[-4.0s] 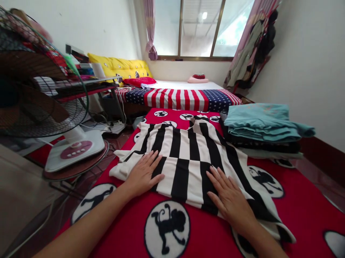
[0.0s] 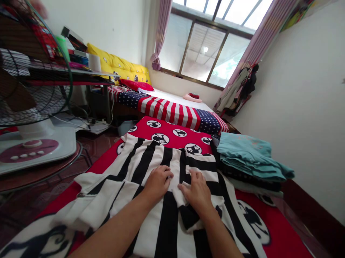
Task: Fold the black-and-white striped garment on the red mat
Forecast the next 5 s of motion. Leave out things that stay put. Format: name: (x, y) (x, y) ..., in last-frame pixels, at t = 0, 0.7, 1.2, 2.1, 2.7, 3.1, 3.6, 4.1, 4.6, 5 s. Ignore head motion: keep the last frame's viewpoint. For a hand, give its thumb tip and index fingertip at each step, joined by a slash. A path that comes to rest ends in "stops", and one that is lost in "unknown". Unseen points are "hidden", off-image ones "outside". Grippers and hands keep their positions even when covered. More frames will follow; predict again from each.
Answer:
black-and-white striped garment: (170, 190) (169, 192) (170, 196) (167, 198) (167, 200) (168, 200) (168, 203) (168, 201) (167, 204) (165, 205)
left hand: (169, 177)/(174, 177) (159, 148)/(164, 142) (149, 149)/(155, 148) (138, 161)/(145, 162) (127, 160)/(135, 162) (173, 179)/(176, 167) (172, 182)/(177, 176) (135, 167)/(142, 165) (183, 191)/(187, 181) (186, 204)/(206, 194)
right hand: (182, 183)/(189, 170) (208, 178)/(206, 177) (216, 180)/(211, 180) (191, 182)/(191, 178) (195, 181)/(192, 183) (195, 180)/(192, 184) (197, 180)/(193, 184) (196, 179)/(193, 183) (198, 178)/(195, 183) (205, 173)/(201, 176)

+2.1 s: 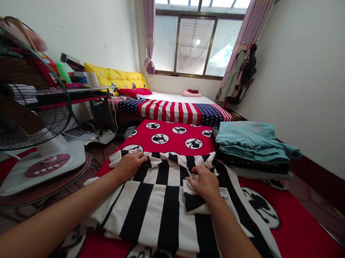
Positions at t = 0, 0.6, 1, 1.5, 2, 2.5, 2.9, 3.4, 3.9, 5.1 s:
black-and-white striped garment: (170, 193) (169, 195) (170, 194) (171, 197) (170, 196) (169, 199) (165, 199) stops
left hand: (138, 162)/(146, 162) (128, 162)/(136, 164) (172, 174)/(174, 162) (172, 177)/(178, 171) (135, 168)/(142, 165) (183, 185)/(187, 175) (186, 196)/(203, 184) (156, 162)/(156, 160) (154, 173)/(155, 174) (175, 179)/(181, 173)
right hand: (191, 175)/(192, 172) (195, 174)/(193, 177) (195, 173)/(194, 177) (197, 172)/(195, 177) (196, 172)/(194, 176) (198, 171)/(196, 176) (202, 164)/(199, 168) (224, 164)/(224, 160) (215, 166)/(219, 157) (211, 165)/(212, 166)

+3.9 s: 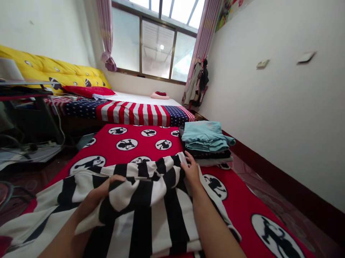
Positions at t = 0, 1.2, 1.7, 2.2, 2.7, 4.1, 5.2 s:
left hand: (119, 184)/(121, 185) (146, 184)/(152, 176) (145, 183)/(151, 177) (145, 182)/(150, 178) (163, 211)/(163, 209) (94, 178)/(94, 167) (148, 171)/(150, 164)
right hand: (183, 162)/(185, 153) (179, 162)/(181, 163) (194, 160)/(191, 161) (174, 165)/(173, 158) (183, 172)/(181, 169) (185, 168)/(185, 167) (189, 166)/(189, 169)

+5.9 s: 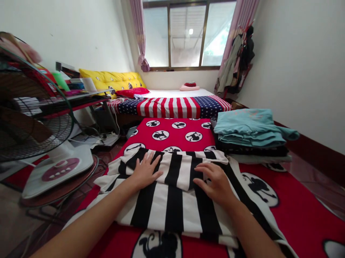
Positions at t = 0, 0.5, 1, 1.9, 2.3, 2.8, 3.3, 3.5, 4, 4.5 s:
left hand: (162, 172)/(161, 157) (132, 173)/(142, 166) (137, 170)/(144, 168) (162, 170)/(164, 166) (166, 171)/(166, 159) (179, 178)/(182, 165) (180, 178)/(181, 165) (180, 178)/(181, 165) (180, 179)/(181, 165) (178, 176)/(178, 164)
right hand: (195, 180)/(194, 172) (187, 187)/(184, 187) (210, 164)/(211, 156) (196, 161)/(194, 154) (196, 168)/(196, 156) (224, 150)/(222, 150) (229, 154)/(228, 154) (220, 154)/(221, 152) (213, 153)/(213, 148) (192, 167)/(187, 160)

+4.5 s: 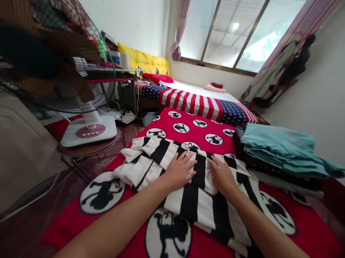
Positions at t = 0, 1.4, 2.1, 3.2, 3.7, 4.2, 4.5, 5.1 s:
black-and-white striped garment: (183, 182) (235, 188) (227, 197) (226, 202) (226, 199) (228, 198) (233, 197) (258, 181)
right hand: (209, 169)/(205, 161) (246, 184)/(247, 177) (271, 252)/(268, 229) (241, 162)/(239, 162) (244, 163)/(242, 163) (244, 182)/(250, 173) (243, 187)/(241, 177) (273, 164)/(266, 161)

